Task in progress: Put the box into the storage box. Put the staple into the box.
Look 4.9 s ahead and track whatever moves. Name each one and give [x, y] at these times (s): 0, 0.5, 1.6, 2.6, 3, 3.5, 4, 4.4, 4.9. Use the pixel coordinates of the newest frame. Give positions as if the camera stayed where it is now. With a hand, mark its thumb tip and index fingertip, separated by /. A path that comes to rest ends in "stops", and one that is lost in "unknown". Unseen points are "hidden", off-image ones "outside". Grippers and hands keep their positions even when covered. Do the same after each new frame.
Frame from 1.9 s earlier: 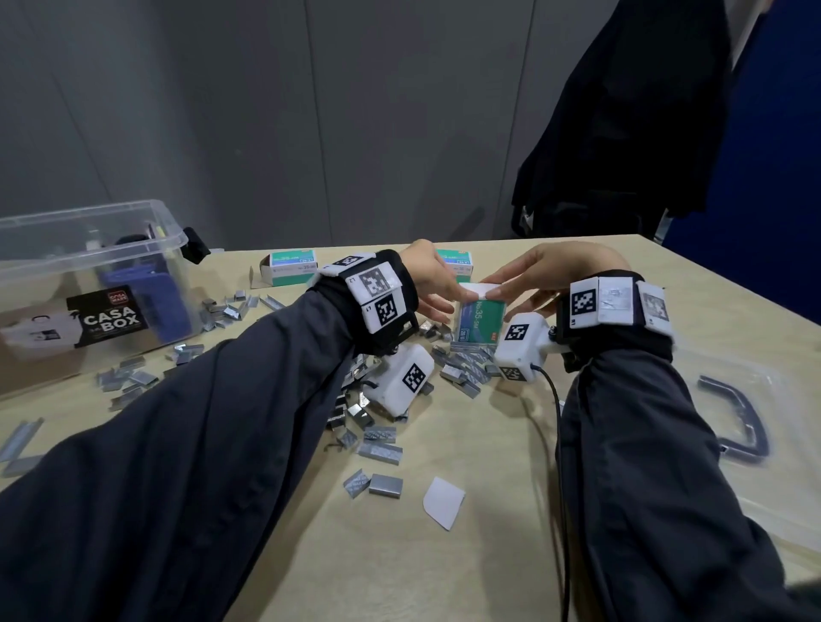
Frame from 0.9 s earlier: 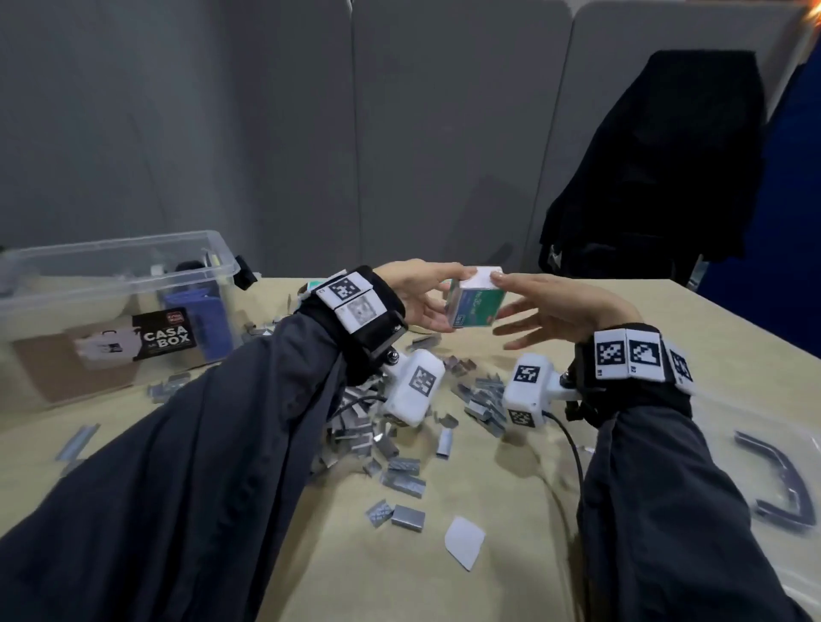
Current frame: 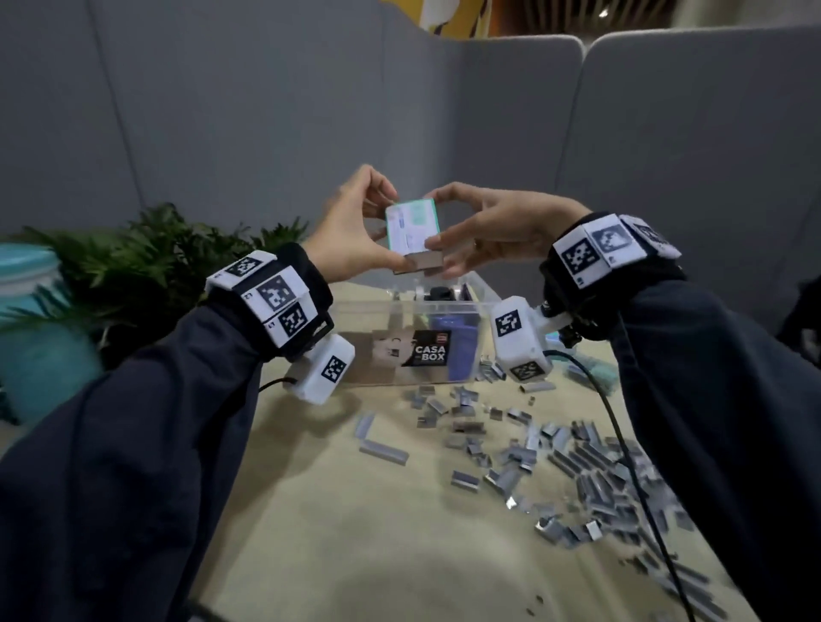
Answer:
green and white staple box: [414, 233] [378, 254] hidden hidden hidden hidden hidden hidden [357, 315]
left hand: [419, 265]/[392, 203] [363, 286]/[345, 244] [337, 290]/[334, 272] [337, 282]/[334, 267] [338, 285]/[334, 270] [338, 283]/[339, 262] [352, 263]/[357, 255] [528, 292]/[536, 303] [567, 374]/[568, 378]
right hand: [429, 249]/[419, 213] [391, 262]/[367, 233] [379, 317]/[355, 309] [375, 306]/[384, 300] [384, 308]/[405, 297] [393, 293]/[404, 301] [453, 283]/[447, 287] [648, 359]/[620, 347] [709, 418]/[676, 405]

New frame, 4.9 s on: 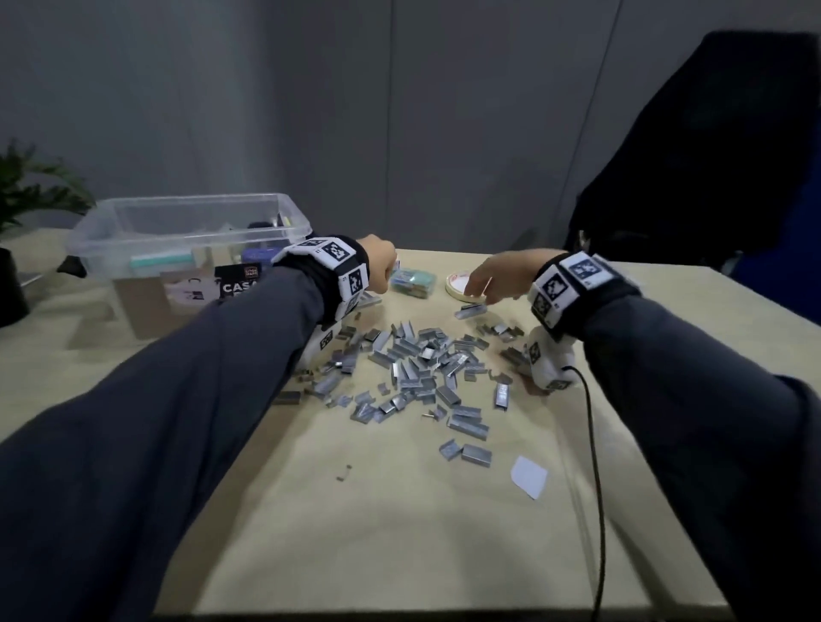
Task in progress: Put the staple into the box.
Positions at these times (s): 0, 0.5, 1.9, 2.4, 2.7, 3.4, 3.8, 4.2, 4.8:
green and white staple box: [516, 276] [516, 276] [516, 276] [516, 276] [516, 276] [516, 276] [536, 277] [519, 274] [508, 300]
silver staple strip: [471, 310] [468, 308] [431, 252] [428, 246] [465, 228] [557, 201] [565, 200] [572, 208] [519, 259]
left hand: [381, 283]/[384, 287] [421, 255]/[412, 268] [417, 244]/[418, 257] [411, 241]/[417, 250] [432, 234]/[429, 246] [518, 250]/[514, 250] [535, 259]/[536, 265] [514, 270]/[518, 267] [494, 282]/[503, 274]
right hand: [493, 297]/[473, 293] [470, 310]/[476, 309] [438, 267]/[431, 247] [436, 256]/[432, 238] [480, 230]/[476, 218] [570, 199]/[569, 200] [579, 199]/[580, 199] [581, 209]/[585, 204] [529, 252]/[532, 249]

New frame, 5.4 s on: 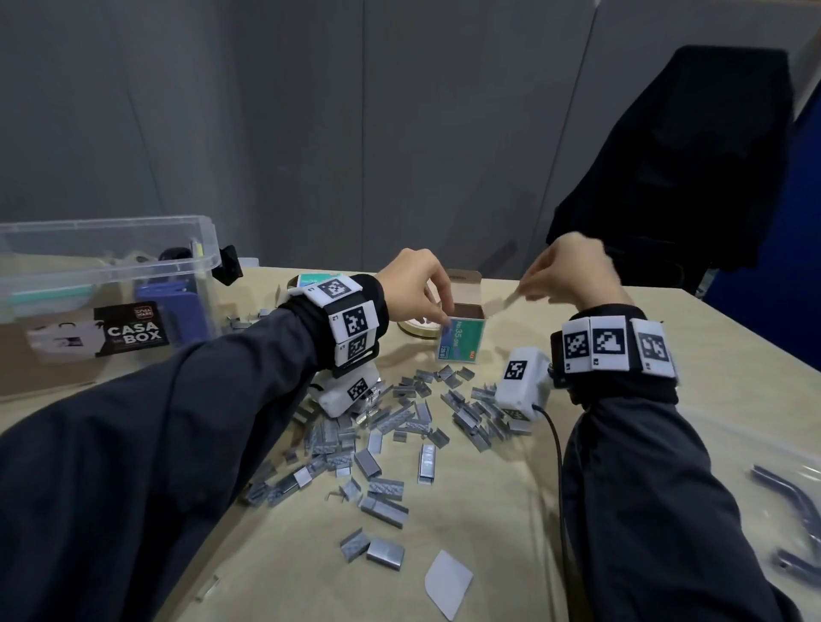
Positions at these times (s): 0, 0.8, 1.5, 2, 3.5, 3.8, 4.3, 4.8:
silver staple strip: [509, 300] [482, 290] [459, 282] [456, 283] [404, 309] [403, 310] [404, 263] [415, 261]
silver staple strip: hidden hidden hidden hidden hidden hidden [380, 281] [403, 266]
left hand: [450, 322]/[445, 312] [438, 318]/[440, 303] [328, 330]/[320, 316] [319, 341]/[308, 330] [338, 331]/[318, 324] [332, 356]/[321, 333] [372, 272]/[375, 275] [400, 259]/[402, 266]
right hand: [521, 287]/[523, 285] [466, 316]/[465, 320] [450, 299]/[463, 304] [454, 281]/[456, 288] [415, 293]/[418, 297] [414, 293]/[417, 296] [420, 255]/[421, 255] [420, 266]/[422, 256]

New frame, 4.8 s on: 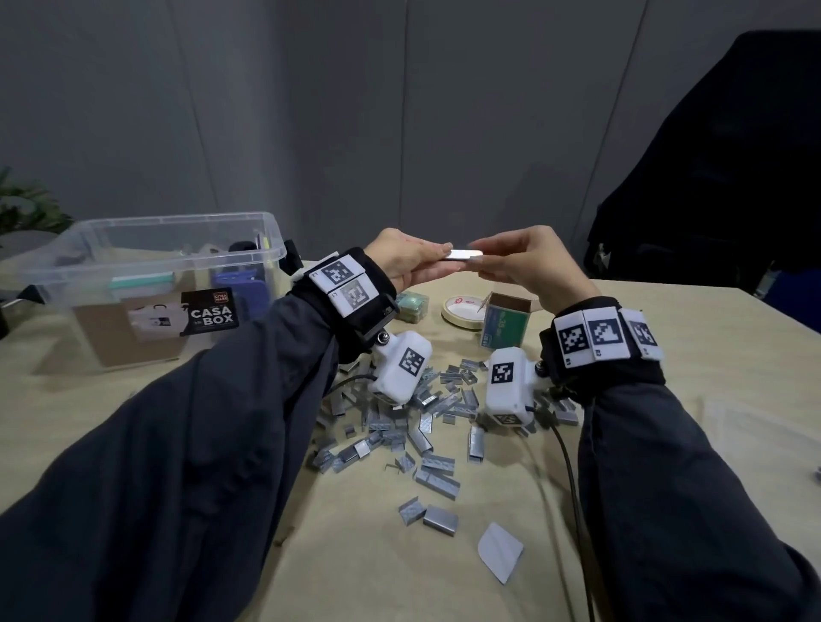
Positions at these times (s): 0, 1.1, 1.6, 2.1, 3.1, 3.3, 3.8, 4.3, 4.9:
green and white staple box: [505, 322] [521, 331] [515, 333] [522, 333] stops
silver staple strip: hidden hidden hidden hidden [503, 378] [498, 367] [483, 338] [468, 344] [445, 292]
silver staple strip: hidden hidden hidden hidden hidden hidden hidden [413, 302] [392, 312]
left hand: [450, 252]/[452, 260] [498, 304]/[495, 303] [499, 308]/[496, 306] [509, 304]/[496, 307] [441, 355]/[440, 360] [470, 392]/[442, 386] [442, 373]/[436, 364] [427, 295]/[418, 297] [434, 293]/[428, 313]
right hand: [469, 259]/[471, 250] [519, 313]/[531, 298] [527, 295]/[532, 291] [533, 301]/[537, 289] [492, 366]/[493, 360] [514, 372]/[502, 366] [492, 327]/[492, 327] [472, 346]/[467, 336] [456, 285]/[449, 286]

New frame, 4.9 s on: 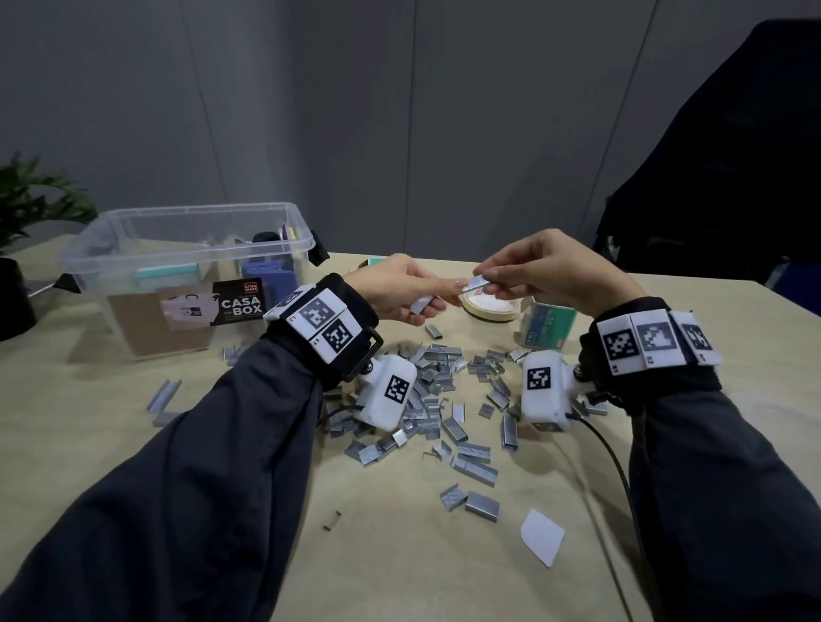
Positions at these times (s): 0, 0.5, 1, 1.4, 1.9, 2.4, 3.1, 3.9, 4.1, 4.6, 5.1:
green and white staple box: [548, 324] [548, 324] [548, 324] [548, 324] [548, 324] [548, 324] [548, 324] [548, 324] [549, 324] [557, 329] [561, 344]
silver staple strip: [476, 282] [467, 280] [460, 286] [461, 274] [457, 274] [452, 272] [451, 269] [562, 277] [566, 290] [558, 303] [584, 335]
silver staple strip: [422, 303] [420, 299] [439, 294] [440, 278] [443, 278] [445, 274] [448, 273] hidden hidden hidden hidden
left hand: [465, 283]/[457, 303] [460, 274]/[459, 294] [435, 288]/[440, 283] [434, 275]/[437, 266] [439, 262]/[414, 239] [433, 266]/[407, 244] [437, 270]/[412, 239] [548, 302]/[539, 265] [566, 297]/[557, 275] [544, 327]/[550, 303] [554, 331]/[561, 327]
right hand: [487, 276]/[480, 277] [480, 277]/[471, 276] [480, 283]/[478, 285] [475, 288]/[473, 283] [473, 291]/[474, 281] [464, 283]/[465, 268] [469, 269]/[468, 269] [571, 262]/[578, 263] [570, 276]/[585, 266] [575, 287]/[574, 286] [599, 327]/[599, 315]

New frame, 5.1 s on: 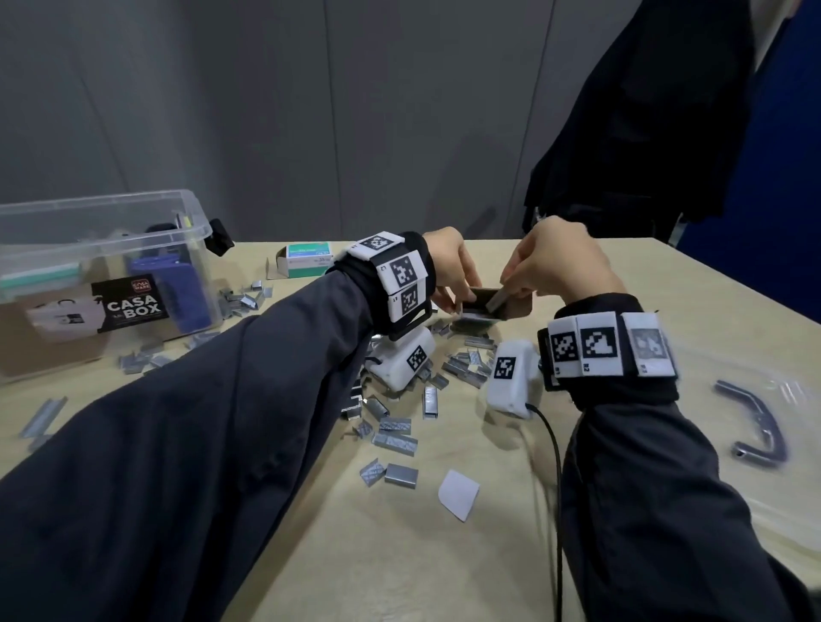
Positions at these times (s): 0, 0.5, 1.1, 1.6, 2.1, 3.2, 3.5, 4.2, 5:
left hand: [470, 299]/[477, 294] [466, 287]/[475, 290] [465, 277]/[472, 285] [465, 272]/[469, 282] [465, 272]/[467, 286] [462, 295]/[468, 302] [463, 292]/[469, 301] [464, 273]/[467, 282] [278, 279]/[272, 295]
right hand: [509, 291]/[508, 279] [498, 280]/[505, 266] [483, 278]/[482, 269] [474, 274]/[492, 285] [497, 283]/[497, 300] [497, 312]/[511, 332] [500, 310]/[504, 323] [493, 311]/[481, 304] [390, 271]/[388, 282]

